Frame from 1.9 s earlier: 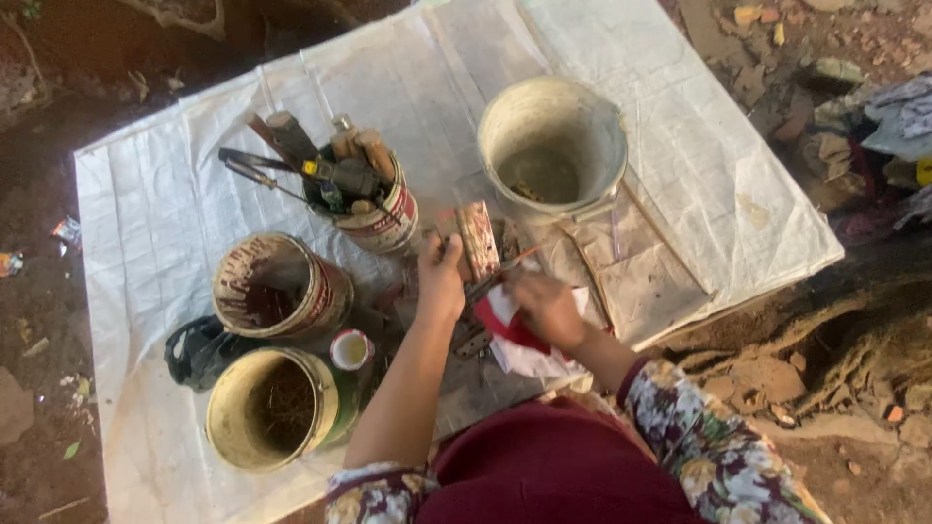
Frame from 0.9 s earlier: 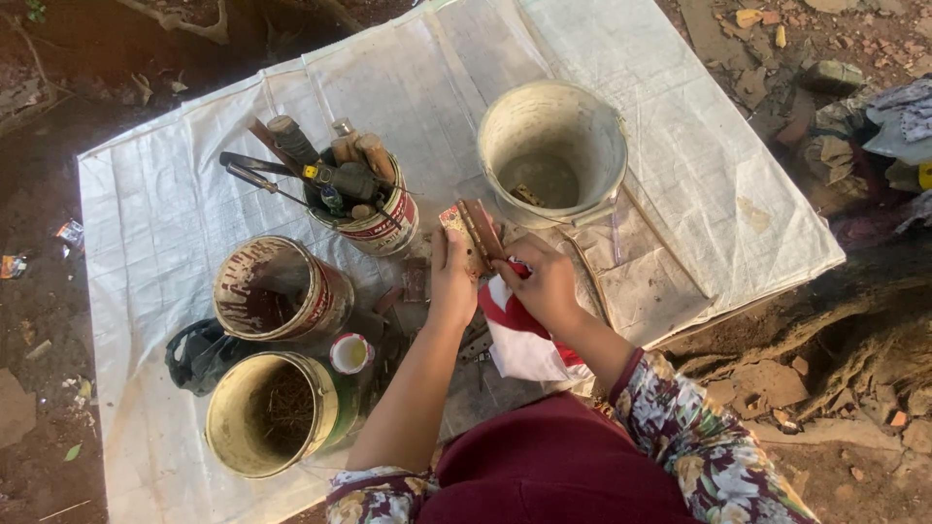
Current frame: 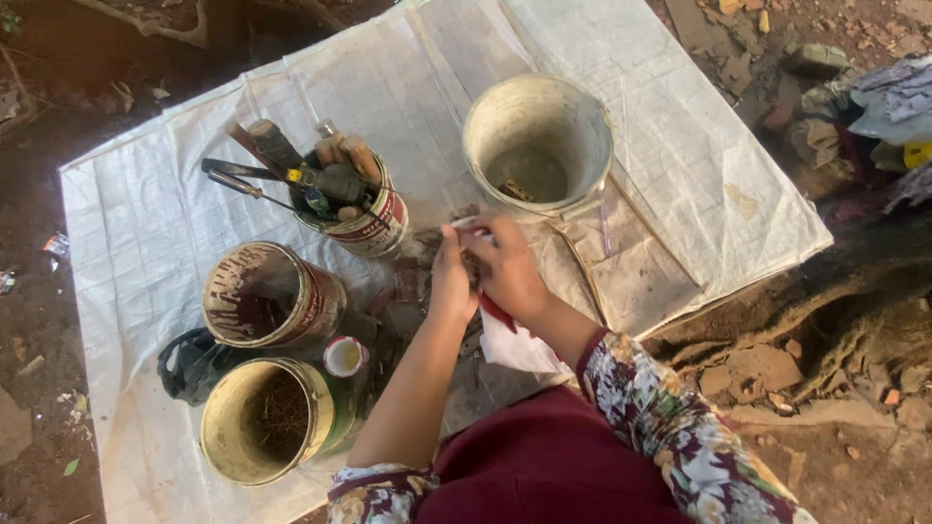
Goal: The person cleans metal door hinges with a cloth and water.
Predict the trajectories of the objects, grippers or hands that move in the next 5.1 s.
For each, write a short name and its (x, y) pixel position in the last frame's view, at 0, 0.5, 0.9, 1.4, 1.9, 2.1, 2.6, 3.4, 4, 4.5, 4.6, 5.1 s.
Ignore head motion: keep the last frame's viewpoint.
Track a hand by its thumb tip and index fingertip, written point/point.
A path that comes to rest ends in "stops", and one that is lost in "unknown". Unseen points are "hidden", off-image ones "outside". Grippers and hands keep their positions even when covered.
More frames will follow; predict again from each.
red and white cloth: (510, 335) (517, 333) (526, 294) (517, 303) (528, 315) (544, 286) (566, 260) (576, 245) (663, 193) (644, 246) (629, 247) (610, 262)
short rusty door hinge: (469, 259) (487, 272) (498, 269) (488, 264) (479, 251) (486, 223) (522, 191) (525, 203) (535, 167) stops
left hand: (442, 229)/(474, 226) (468, 246)/(484, 240) (485, 246)/(493, 247) (467, 235)/(486, 242) (455, 229)/(476, 235) (462, 202)/(493, 208) (525, 188)/(530, 186) (540, 167)/(542, 164) (488, 180)/(494, 173) (436, 281)/(432, 260) (432, 279)/(435, 278) (452, 321)/(452, 318)
right hand: (485, 261)/(464, 238) (503, 247)/(487, 226) (530, 197)/(530, 184) (518, 214)/(518, 204) (552, 270)/(522, 253) (584, 221)/(569, 193) (610, 190)/(610, 170) (618, 187)/(615, 165) (732, 138)/(709, 97) (597, 258)/(579, 239) (572, 262)/(561, 247) (509, 301)/(500, 280)

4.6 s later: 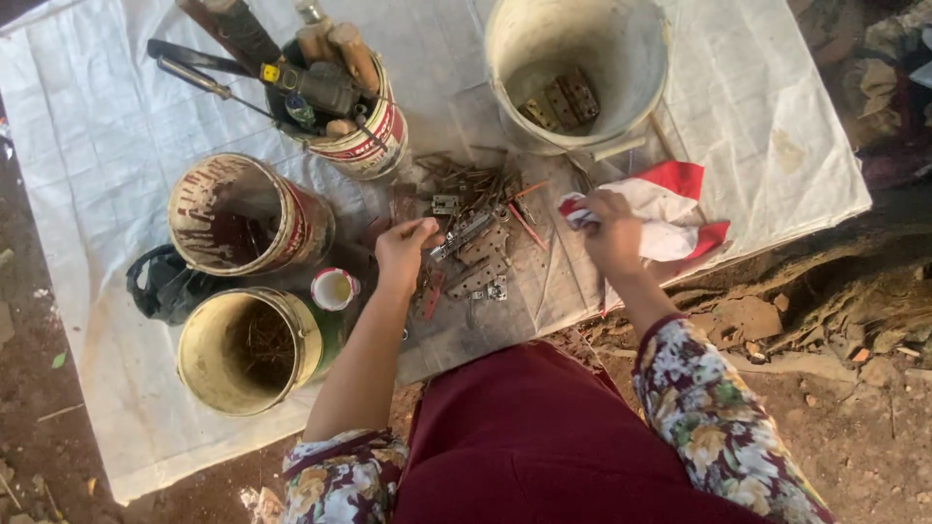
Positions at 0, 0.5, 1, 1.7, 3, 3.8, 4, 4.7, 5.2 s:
red and white cloth: (658, 214) (627, 220) (609, 232) (611, 228) (556, 231) (545, 281) (536, 246) (515, 271) (511, 280)
long orange and cream door hinge: (485, 245) (485, 245) (463, 252) (522, 226) (581, 205) (544, 236) (528, 254) (501, 221) (497, 222)
left hand: (428, 223)/(431, 220) (446, 267)/(446, 262) (433, 282)/(432, 272) (538, 248)/(553, 256) (487, 213)/(515, 192) (515, 214)/(536, 220) (494, 216)/(524, 223) (493, 205)/(488, 166) (486, 206)/(499, 195)
right hand: (589, 222)/(581, 204) (511, 250)/(502, 226) (487, 241)/(497, 233) (553, 221)/(551, 212) (604, 207)/(612, 193) (532, 232)/(542, 197) (523, 278)/(502, 247) (520, 257)/(503, 229) (515, 254)/(501, 228)

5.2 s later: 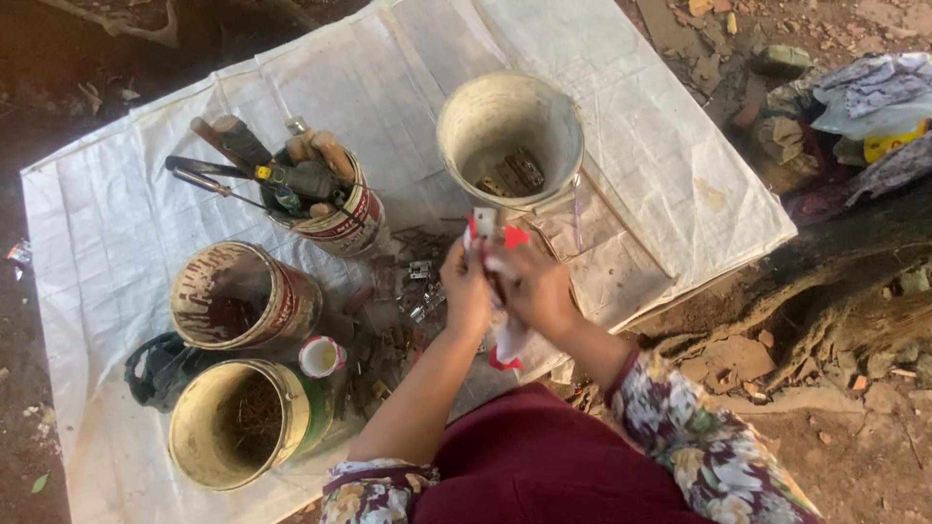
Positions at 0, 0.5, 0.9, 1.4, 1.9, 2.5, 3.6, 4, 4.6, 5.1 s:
red and white cloth: (505, 298) (504, 289) (508, 293) (504, 290) (495, 307) (496, 304) (508, 315) (519, 301) (537, 305) (506, 218)
long orange and cream door hinge: (486, 245) (477, 241) (475, 247) (473, 251) (497, 240) (511, 240) (506, 248) (523, 229) (508, 246) (477, 251)
left hand: (477, 241)/(487, 232) (470, 239)/(470, 232) (469, 248)/(467, 238) (465, 253)/(464, 245) (475, 249)/(484, 245) (502, 264)/(496, 245) (484, 266)/(483, 252) (508, 283)/(499, 261) (504, 256)/(496, 251) (460, 229)/(472, 224)
right hand: (505, 272)/(490, 249) (532, 290)/(511, 272) (516, 298)/(490, 277) (517, 298)/(493, 282) (503, 251)/(505, 228) (503, 254)/(510, 237) (523, 256)/(528, 259) (548, 235)/(544, 238) (532, 240)/(525, 231) (492, 247)/(486, 221)

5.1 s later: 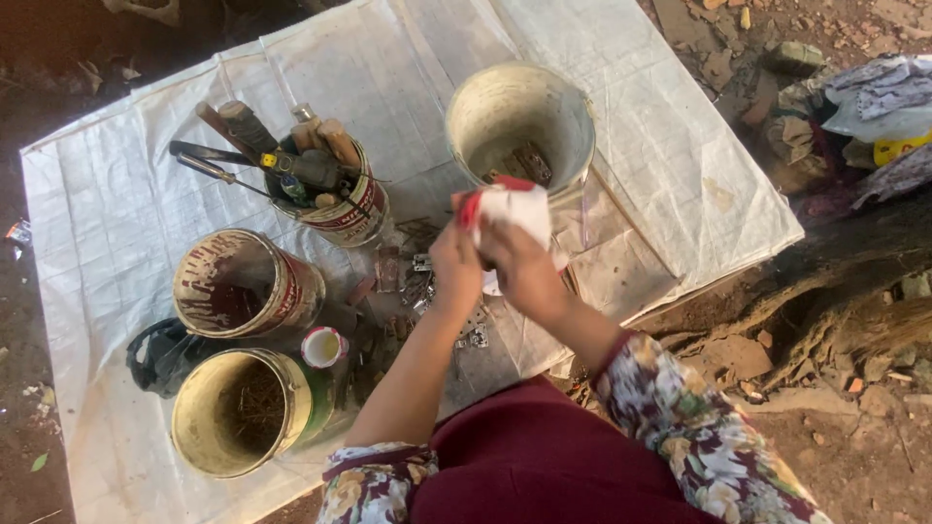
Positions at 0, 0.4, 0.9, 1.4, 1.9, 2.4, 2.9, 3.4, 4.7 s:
red and white cloth: (513, 215) (524, 263) (527, 275) (531, 266) (533, 264) (519, 285) (515, 290) (507, 267) (519, 276)
long orange and cream door hinge: (482, 247) (485, 245) (458, 238) (464, 238) (470, 238) (455, 246) (451, 254) (462, 253) (473, 250)
left hand: (466, 224)/(478, 220) (471, 238)/(470, 229) (443, 233)/(453, 236) (451, 236)/(461, 233) (453, 240)/(456, 238) (436, 239)/(447, 232) (432, 251)/(438, 241) (450, 247)/(459, 249) (471, 241)/(474, 224)
right hand: (498, 244)/(492, 217) (528, 248)/(510, 208) (556, 257)/(537, 223) (482, 273)/(470, 243) (480, 278)/(475, 258) (502, 294)/(486, 273) (514, 301)/(492, 281) (500, 259)/(492, 259) (475, 235)/(482, 215)

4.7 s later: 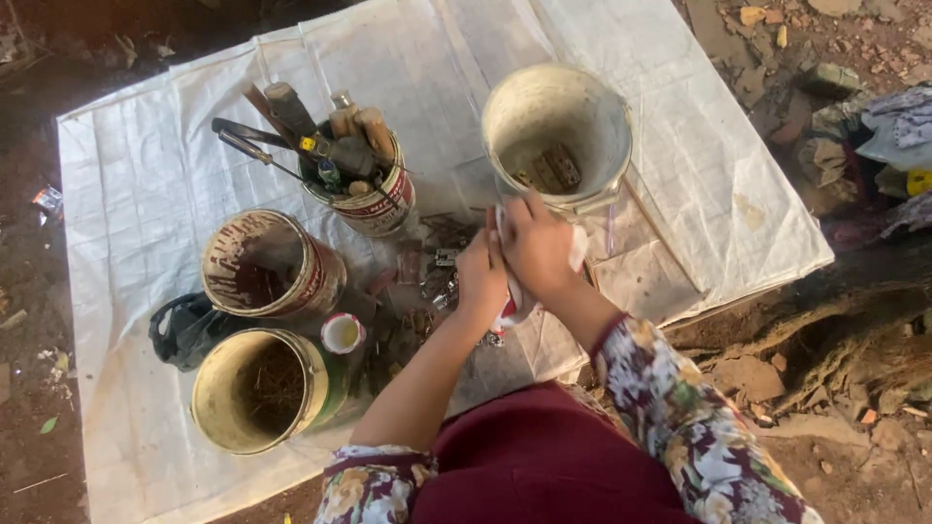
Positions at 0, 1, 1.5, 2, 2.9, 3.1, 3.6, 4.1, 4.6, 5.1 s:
red and white cloth: (539, 269) (559, 261) (551, 278) (555, 288) (548, 286) (563, 263) (549, 291) (528, 298) (540, 285) (557, 272)
long orange and cream door hinge: (494, 240) (484, 223) (497, 248) (496, 257) (504, 265) (496, 250) (499, 266) (497, 262) (501, 263) (499, 252)
left hand: (493, 231)/(496, 215) (465, 221)/(471, 224) (483, 233)/(481, 232) (487, 237)/(481, 243) (491, 243)/(485, 250) (488, 244)/(485, 250) (492, 250)/(487, 256) (485, 240)/(484, 243) (488, 247)/(482, 246) (481, 239)/(483, 243)
right hand: (497, 225)/(506, 205) (519, 267)/(507, 235) (515, 279)/(501, 261) (538, 243)/(529, 228) (548, 238)/(531, 207) (525, 269)/(507, 247) (531, 249)/(516, 230) (520, 257)/(502, 233) (539, 260)/(530, 239) (519, 302)/(508, 290)

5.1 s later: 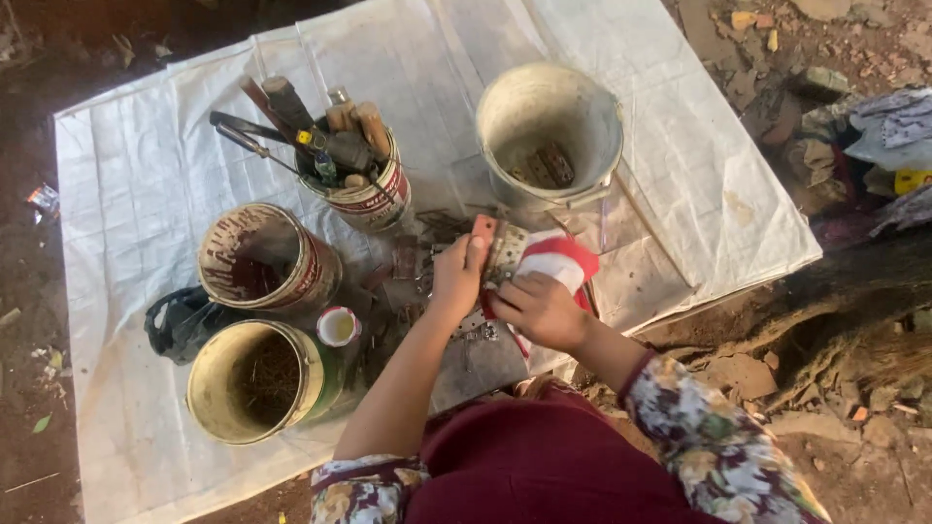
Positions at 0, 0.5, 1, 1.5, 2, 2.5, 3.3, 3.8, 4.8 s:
red and white cloth: (553, 271) (527, 304) (546, 290) (544, 269) (553, 273) (535, 284) (513, 308) (507, 296) (521, 297)
left hand: (479, 238)/(481, 243) (484, 242)/(479, 252) (480, 242)/(478, 253) (483, 244)/(484, 249) (480, 240)/(481, 246) (468, 236)/(469, 239) (474, 236)/(473, 248) (479, 242)/(482, 249) (499, 252)/(497, 264)
right hand: (517, 300)/(506, 288) (527, 277)/(521, 268) (545, 237)/(538, 218) (527, 284)/(525, 286) (508, 319)/(497, 303) (538, 251)/(535, 245) (510, 249)/(503, 229) (517, 236)/(513, 220) (512, 237)/(513, 226)

